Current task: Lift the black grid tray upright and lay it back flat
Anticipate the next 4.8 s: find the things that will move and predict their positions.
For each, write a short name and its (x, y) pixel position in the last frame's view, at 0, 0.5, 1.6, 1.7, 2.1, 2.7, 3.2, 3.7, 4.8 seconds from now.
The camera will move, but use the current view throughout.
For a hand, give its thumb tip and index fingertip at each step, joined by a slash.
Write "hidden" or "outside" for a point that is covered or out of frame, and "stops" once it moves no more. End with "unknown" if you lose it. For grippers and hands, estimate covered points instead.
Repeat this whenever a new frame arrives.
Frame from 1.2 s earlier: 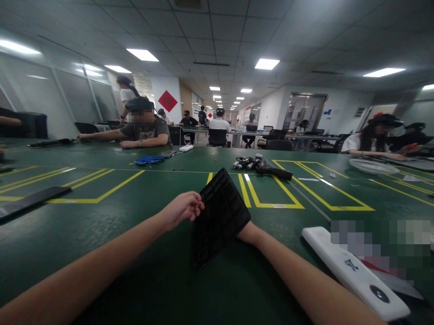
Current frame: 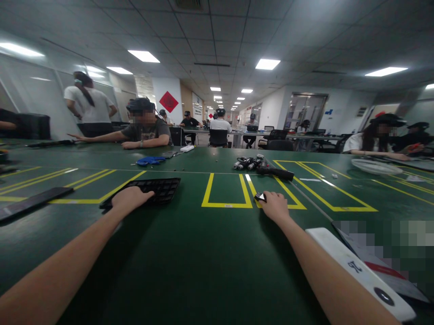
black grid tray: (144, 191) (146, 192) (146, 192) (146, 192) (146, 192) (149, 193) (183, 187) (222, 210) (226, 214)
small black part with white label: (266, 199) (267, 200) (267, 200) (267, 200) (267, 200) (266, 200) (246, 196) hidden hidden
left hand: (154, 190)/(140, 198) (197, 203)/(197, 206) (199, 205)/(197, 207) (198, 206)/(197, 209) (203, 203)/(200, 205) (149, 192)/(136, 201) (180, 191)/(172, 192) (216, 211)/(213, 207) (213, 204)/(210, 209)
right hand: (261, 200)/(263, 194) (219, 219)/(218, 209) (259, 201)/(260, 195) (259, 201)/(260, 195) (259, 201)/(260, 196) (260, 201)/(261, 194) (244, 202)/(243, 191) (227, 218)/(224, 201) (222, 216)/(213, 200)

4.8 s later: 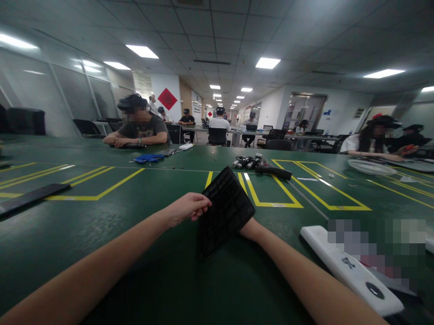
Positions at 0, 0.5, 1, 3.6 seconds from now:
left hand: (212, 202)/(209, 207) (207, 208)/(210, 211) (204, 208)/(209, 211) unknown

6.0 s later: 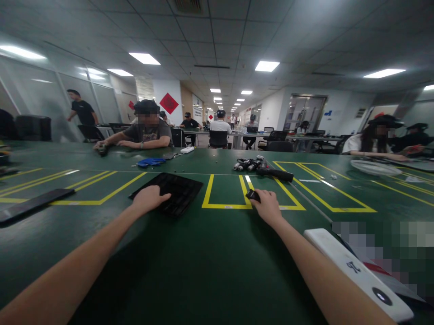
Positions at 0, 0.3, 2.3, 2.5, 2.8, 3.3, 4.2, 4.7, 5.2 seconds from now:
black grid tray: (170, 193) (217, 198) (226, 215) (226, 215) (225, 215) (225, 216) (225, 215) (207, 195) (173, 196)
small black part with white label: (255, 196) (235, 207) hidden hidden hidden hidden hidden (231, 208) (268, 199)
left hand: (176, 194)/(165, 196) (209, 200)/(202, 200) (212, 210)/(209, 211) (213, 210)/(210, 211) (214, 210)/(210, 210) (214, 207)/(208, 218) (213, 211)/(210, 205) (199, 198)/(192, 196) unknown
right hand: (252, 200)/(253, 192) (228, 212)/(225, 200) unknown

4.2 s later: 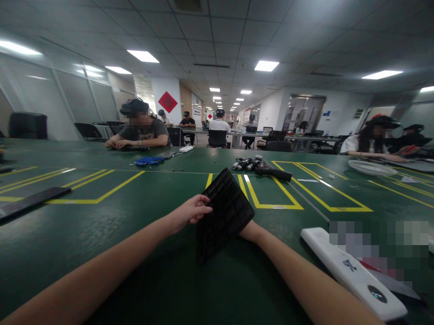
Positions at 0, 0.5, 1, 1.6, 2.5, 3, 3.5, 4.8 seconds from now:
black grid tray: (224, 214) (205, 194) (172, 194) (132, 195) (132, 195) (132, 195) hidden (223, 216)
small black part with white label: hidden (229, 207) (267, 199) (267, 200) (267, 200) (267, 200) (267, 200) hidden
left hand: (211, 210)/(209, 204) (198, 197)/(190, 195) unknown
right hand: (220, 216)/(214, 201) (228, 212)/(225, 192) (261, 201)/(265, 190) (202, 234)/(209, 215) (261, 202)/(265, 200) (261, 202)/(265, 200) (260, 201)/(264, 198) (220, 222)/(216, 203)

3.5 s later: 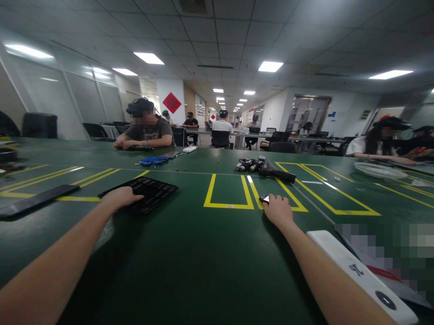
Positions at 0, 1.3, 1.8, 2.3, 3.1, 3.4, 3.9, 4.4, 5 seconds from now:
black grid tray: hidden (228, 216) (228, 216) (229, 216) (229, 217) (228, 216) (227, 216) (212, 197) (156, 193)
small black part with white label: (271, 200) hidden hidden hidden hidden hidden hidden (234, 209) (268, 201)
right hand: (265, 202)/(268, 199) (224, 222)/(221, 203) unknown

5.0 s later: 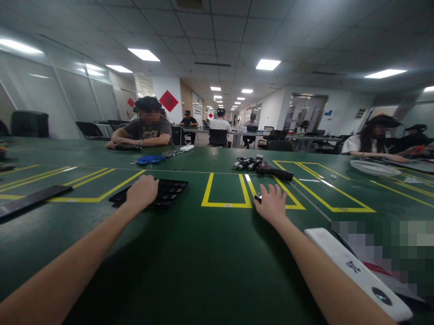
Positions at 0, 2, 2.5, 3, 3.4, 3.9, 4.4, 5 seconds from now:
black grid tray: (151, 192) (153, 193) (212, 199) (224, 217) stops
left hand: (162, 182)/(157, 185) (155, 193)/(144, 195) (206, 201)/(202, 198) (214, 219)/(212, 209) (200, 198)/(197, 200) (206, 208)/(204, 208) (204, 213)/(206, 217) (205, 218)/(206, 221)
right hand: (255, 199)/(260, 186) (261, 200)/(265, 197) unknown

